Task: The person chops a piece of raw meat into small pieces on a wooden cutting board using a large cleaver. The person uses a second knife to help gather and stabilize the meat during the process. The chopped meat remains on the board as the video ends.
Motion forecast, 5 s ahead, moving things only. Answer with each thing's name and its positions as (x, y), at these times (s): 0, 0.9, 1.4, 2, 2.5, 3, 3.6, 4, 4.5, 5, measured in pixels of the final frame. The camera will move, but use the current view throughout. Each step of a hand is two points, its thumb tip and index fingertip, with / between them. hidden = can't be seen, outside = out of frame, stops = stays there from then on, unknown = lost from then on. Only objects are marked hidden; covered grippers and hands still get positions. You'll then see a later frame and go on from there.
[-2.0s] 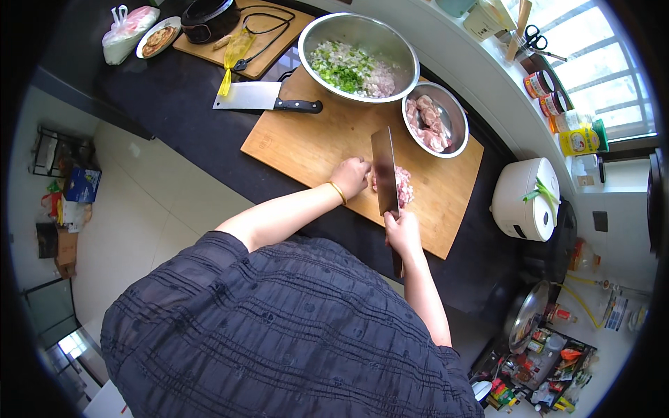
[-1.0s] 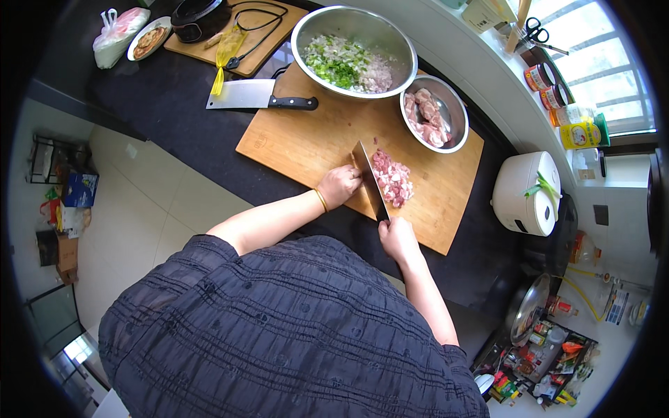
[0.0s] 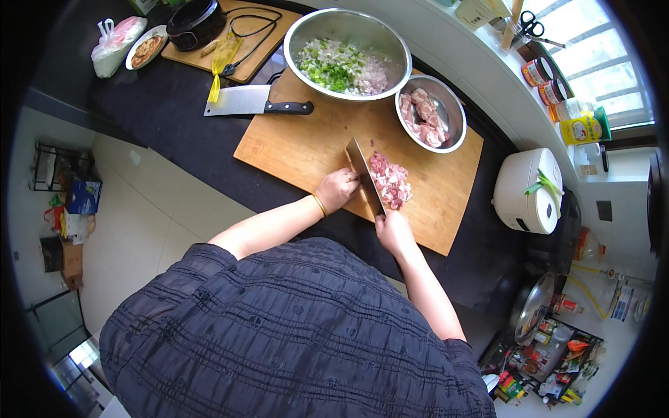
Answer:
cleaver with brown wooden handle: (368, 184) (370, 179) (395, 188) (365, 199) (355, 181) (394, 178) (391, 190) (375, 210) (373, 220) (426, 207)
left hand: (357, 189)/(357, 184) (353, 190)/(356, 186) (363, 186)/(371, 177) (350, 193)/(345, 189) (350, 192)/(346, 189) (322, 181)/(319, 168) (339, 151)/(342, 153) (386, 197)/(385, 190) (368, 170)/(369, 166) (358, 143)/(358, 131)
right hand: (377, 216)/(381, 220) (377, 210)/(380, 214) (394, 217)/(395, 227) (376, 234)/(379, 240) (365, 214)/(368, 219) (391, 210)/(389, 215) (404, 229)/(411, 219) (389, 234)/(398, 220) (393, 247)/(404, 236) (428, 242)/(435, 241)

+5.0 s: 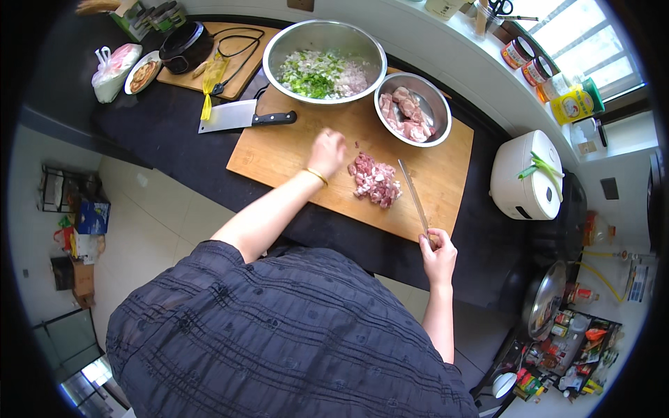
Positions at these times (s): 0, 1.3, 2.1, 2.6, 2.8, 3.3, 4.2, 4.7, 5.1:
cleaver with brown wooden handle: (416, 203) (402, 194) (417, 179) (415, 172) (422, 198) (404, 194) (419, 197) (401, 196) (418, 183)
cleaver with black handle: (241, 115) (241, 115) (243, 153) (317, 184) (315, 169) (317, 168) (350, 176) (374, 182) (379, 182)
pile of chopped raw meat: (374, 180) (374, 180) (374, 180) (374, 180) (374, 180) (374, 180) (374, 180) (381, 184) (388, 183)
left hand: (343, 147)/(342, 135) (277, 112)/(278, 123) (264, 191)/(258, 180) (295, 225)/(298, 220) (297, 198)/(298, 203) (295, 201)/(291, 195) (337, 202)/(327, 205) (360, 213)/(350, 215) (369, 209)/(361, 215)
right hand: (421, 238)/(429, 236) (404, 224)/(404, 226) (426, 205)/(425, 208) (418, 195)/(418, 204) (419, 221)/(420, 228) (410, 222)/(411, 223) (417, 222)/(417, 228) (396, 222)/(398, 230) (417, 214)/(418, 213)

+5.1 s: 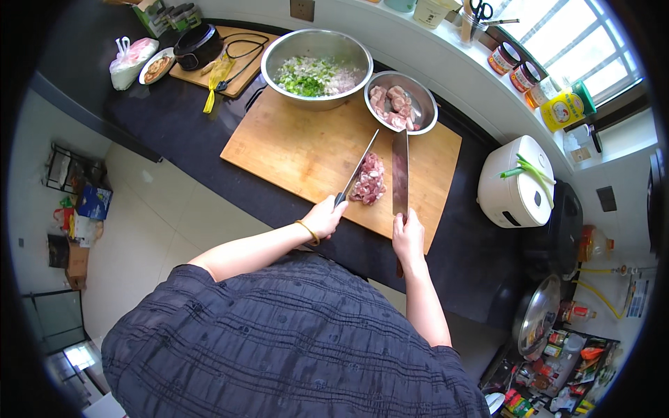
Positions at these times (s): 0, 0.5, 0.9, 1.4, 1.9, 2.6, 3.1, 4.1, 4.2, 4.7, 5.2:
cleaver with brown wooden handle: (400, 183) (392, 186) (392, 186) (390, 187) (391, 181) (393, 174) (388, 179) (401, 172) (397, 183) (396, 177) (395, 170)
cleaver with black handle: (355, 172) (351, 176) (348, 177) stops
left hand: (348, 203)/(341, 210) (341, 208)/(335, 214) (338, 210)/(332, 217) (339, 209)/(334, 218) (344, 211)/(340, 222) stops

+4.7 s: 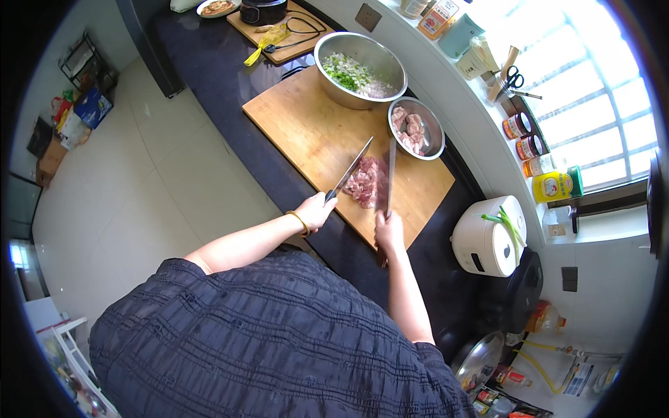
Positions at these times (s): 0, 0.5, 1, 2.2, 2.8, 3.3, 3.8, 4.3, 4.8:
cleaver with brown wooden handle: (388, 186) (389, 180) (381, 189) (377, 189) (380, 191) (388, 185) (382, 182) (366, 190) (372, 185)
right hand: (378, 209)/(379, 219) (382, 209)/(384, 217) (377, 211)/(378, 221) (374, 209)/(376, 219) (375, 212)/(378, 220) (376, 214)/(378, 223) (374, 208)/(375, 217) (358, 219)/(357, 226) (372, 209)/(365, 225)

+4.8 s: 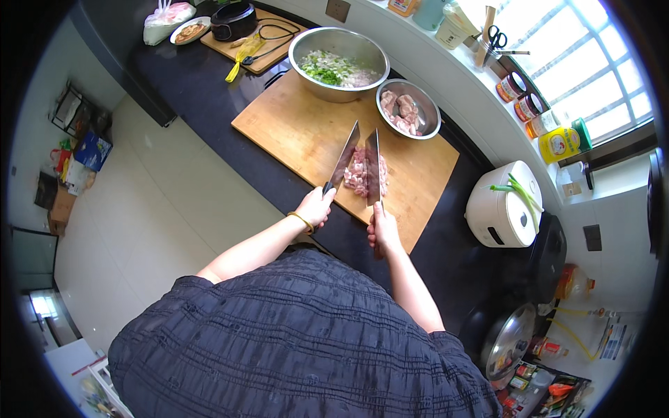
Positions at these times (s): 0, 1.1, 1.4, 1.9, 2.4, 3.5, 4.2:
cleaver with brown wooden handle: (373, 177) (378, 175) (385, 165) (387, 172) (382, 176) (378, 176) (371, 172)
right hand: (378, 201)/(373, 218) (380, 200)/(373, 219) (383, 196)/(378, 215) (393, 198)/(387, 217) (387, 198)/(382, 219) (384, 198)/(380, 219) (378, 194)/(374, 216)

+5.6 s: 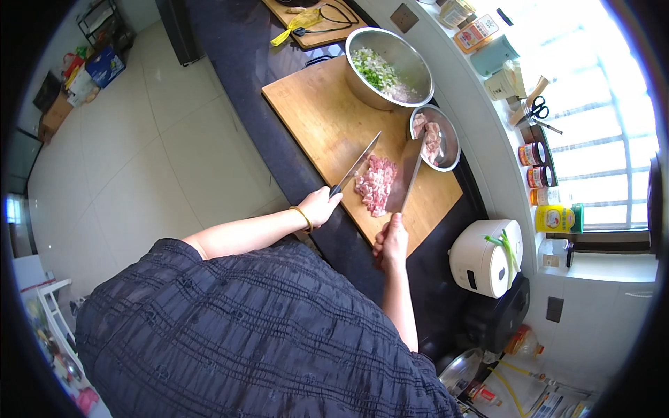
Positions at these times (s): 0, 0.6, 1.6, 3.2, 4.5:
cleaver with brown wooden handle: (402, 184) (404, 185) (395, 192) (381, 183) (385, 180)
right hand: (394, 215)/(382, 232) (396, 215)/(384, 233) (392, 214)/(382, 233) (383, 207)/(371, 228) (384, 204)/(370, 225)

